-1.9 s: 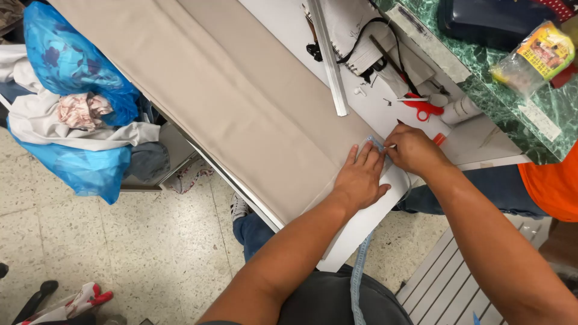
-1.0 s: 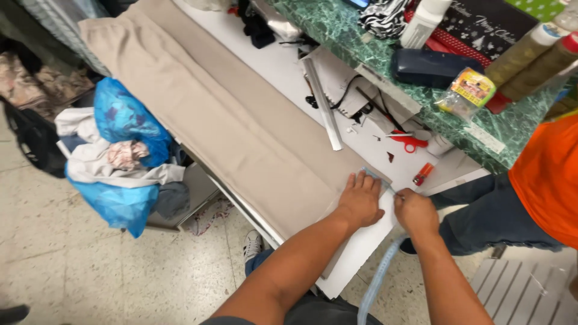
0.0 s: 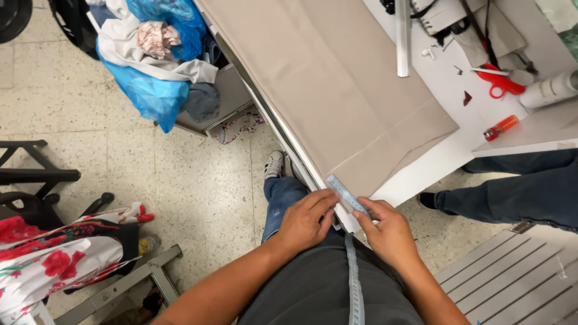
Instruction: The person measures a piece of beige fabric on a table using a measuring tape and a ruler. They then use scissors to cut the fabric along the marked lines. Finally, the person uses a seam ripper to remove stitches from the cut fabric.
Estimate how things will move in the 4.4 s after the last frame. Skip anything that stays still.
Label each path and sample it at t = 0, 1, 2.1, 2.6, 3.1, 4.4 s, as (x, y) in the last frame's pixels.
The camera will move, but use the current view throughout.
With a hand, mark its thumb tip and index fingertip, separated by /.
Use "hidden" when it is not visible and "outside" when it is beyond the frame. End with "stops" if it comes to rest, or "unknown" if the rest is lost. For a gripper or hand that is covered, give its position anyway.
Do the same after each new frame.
light blue measuring tape: (350, 239) (353, 244) (351, 242) (351, 241) (353, 242) (335, 182)
left hand: (331, 209)/(339, 196) (316, 171)/(319, 170) (324, 201)/(336, 194) (323, 201)/(336, 190) (323, 203)/(337, 190) (324, 211)/(336, 189)
right hand: (357, 213)/(357, 199) (347, 218)/(350, 199) (349, 214)/(349, 201) (346, 218)/(347, 201) (371, 223)/(378, 204) (349, 185)/(345, 176)

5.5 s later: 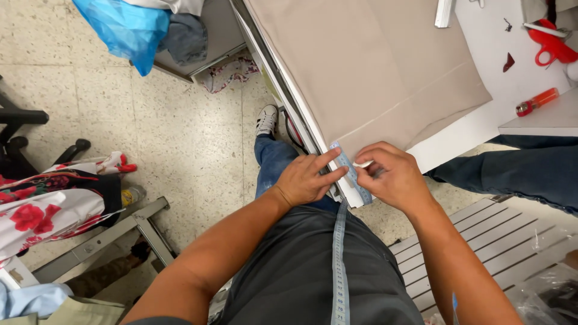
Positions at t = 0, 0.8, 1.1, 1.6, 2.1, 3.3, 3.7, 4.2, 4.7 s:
beige fabric trousers: (366, 59) (366, 59) (366, 59) (366, 59) (366, 59) (366, 59) outside outside outside
light blue measuring tape: (341, 217) (345, 216) (341, 217) (315, 200) (218, 155) stops
white tailor's chalk: (363, 164) (362, 166) (470, 124) (431, 177) hidden hidden hidden hidden hidden
long metal ruler: (444, 13) (444, 13) (444, 13) (444, 13) outside (373, 157) (441, 231) (473, 191) (459, 200)
left hand: (332, 176)/(347, 170) (337, 178)/(347, 170) (325, 176)/(344, 171) (293, 216)/(278, 211) (209, 129)/(210, 119) (428, 91)/(455, 78) (318, 83)/(338, 76) (276, 66)/(278, 64) (286, 82)/(296, 81)
right hand: (356, 168)/(358, 161) (354, 166)/(355, 163) (465, 130)/(466, 119) (430, 148)/(437, 148) (444, 18)/(447, 7) (310, 197)/(308, 199) (332, 209)/(338, 202) (353, 190)/(358, 213) (351, 186)/(356, 205)

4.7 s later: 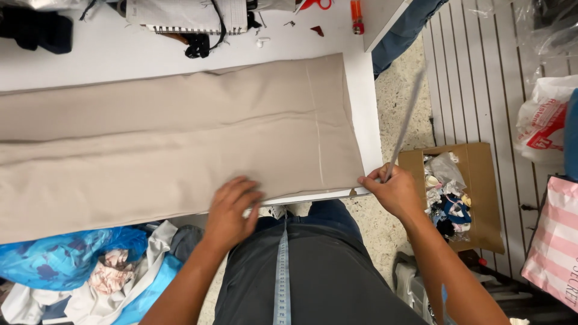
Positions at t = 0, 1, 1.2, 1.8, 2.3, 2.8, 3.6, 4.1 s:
beige fabric trousers: (181, 144) (201, 139) (206, 135) (189, 142) (189, 142) (146, 137) (182, 122) (181, 117)
long metal ruler: (406, 122) (428, 100) (402, 107) (316, 158) (278, 125) (293, 125) (344, 111) (351, 29)
left hand: (259, 203)/(262, 195) (322, 191)/(324, 185) (324, 188)/(324, 187) (320, 192)/(323, 189) (301, 175)/(306, 171) (213, 73)/(213, 67) (285, 67)/(281, 61) (281, 58)/(280, 55)
right hand: (360, 183)/(377, 186) (385, 187)/(404, 182) (376, 193)/(392, 187) (353, 186)/(359, 179) (328, 127)/(324, 116) (336, 95)/(344, 92) (337, 65)/(357, 71) (341, 62)/(353, 67)

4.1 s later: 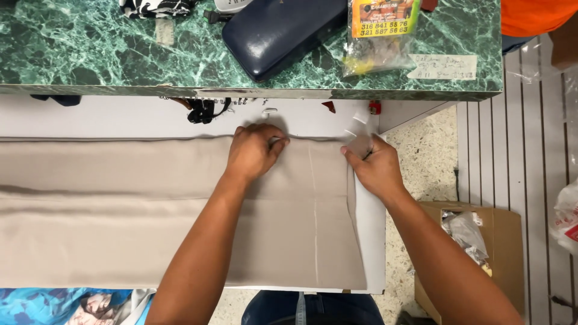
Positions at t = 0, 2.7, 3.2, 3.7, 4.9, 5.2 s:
beige fabric trousers: (163, 209) (157, 194) (217, 209) (108, 200) (156, 203) (156, 203)
long metal ruler: (359, 135) hidden hidden (293, 192) (326, 220) (327, 219)
left hand: (284, 142)/(283, 138) outside outside outside (322, 190)/(327, 162) (326, 197)/(330, 167)

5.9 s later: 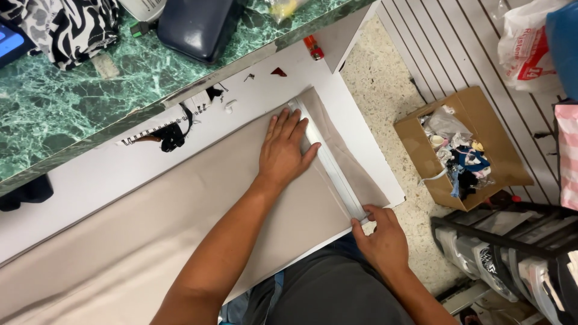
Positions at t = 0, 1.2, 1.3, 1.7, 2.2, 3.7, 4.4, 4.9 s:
white tailor's chalk: hidden hidden hidden hidden (317, 117) (310, 97) (339, 157) (371, 218)
left hand: (317, 143)/(305, 120) (334, 160)/(308, 120) (337, 166)/(308, 121) (341, 174)/(306, 120) (340, 174)/(304, 118) (336, 175)/(304, 121) (333, 171)/(304, 119) (338, 178)/(302, 119)
right hand: (355, 223)/(364, 208) (364, 218)/(371, 208) (363, 219)/(369, 208) (363, 228)/(372, 212) (321, 114)/(324, 104) (312, 101)/(310, 90) (339, 156)/(336, 151) (371, 220)/(369, 210)

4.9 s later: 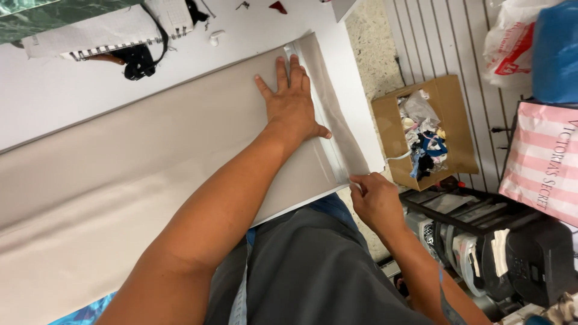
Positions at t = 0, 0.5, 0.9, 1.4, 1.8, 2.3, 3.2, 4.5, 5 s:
white tailor's chalk: (354, 184) (407, 130) (333, 36) (262, 24) (262, 24) (262, 24) (262, 24) (262, 24) hidden
long metal ruler: (319, 117) (338, 137) (329, 152) outside outside outside (186, 57) (276, 186) (276, 186)
large black scissors: hidden hidden hidden hidden hidden (203, 18) (392, 227) (394, 236) (366, 214)
white spiral notebook: (108, 34) (108, 34) (108, 34) (108, 34) (108, 34) (81, 12) (174, 14) (134, 72) hidden
left hand: (330, 139)/(300, 69) (330, 148)/(323, 102) (334, 134)/(335, 129) (256, 234)/(260, 228) (262, 315)/(257, 314) outside (169, 27)/outside (319, 167)/(313, 140) (334, 164)/(317, 139)
right hand: (353, 186)/(352, 176) (405, 132)/(409, 118) (336, 41)/(335, 24) outside outside (198, 15)/(191, 1) (411, 259)/(388, 249) (415, 252)/(387, 248) (364, 240)/(365, 229)

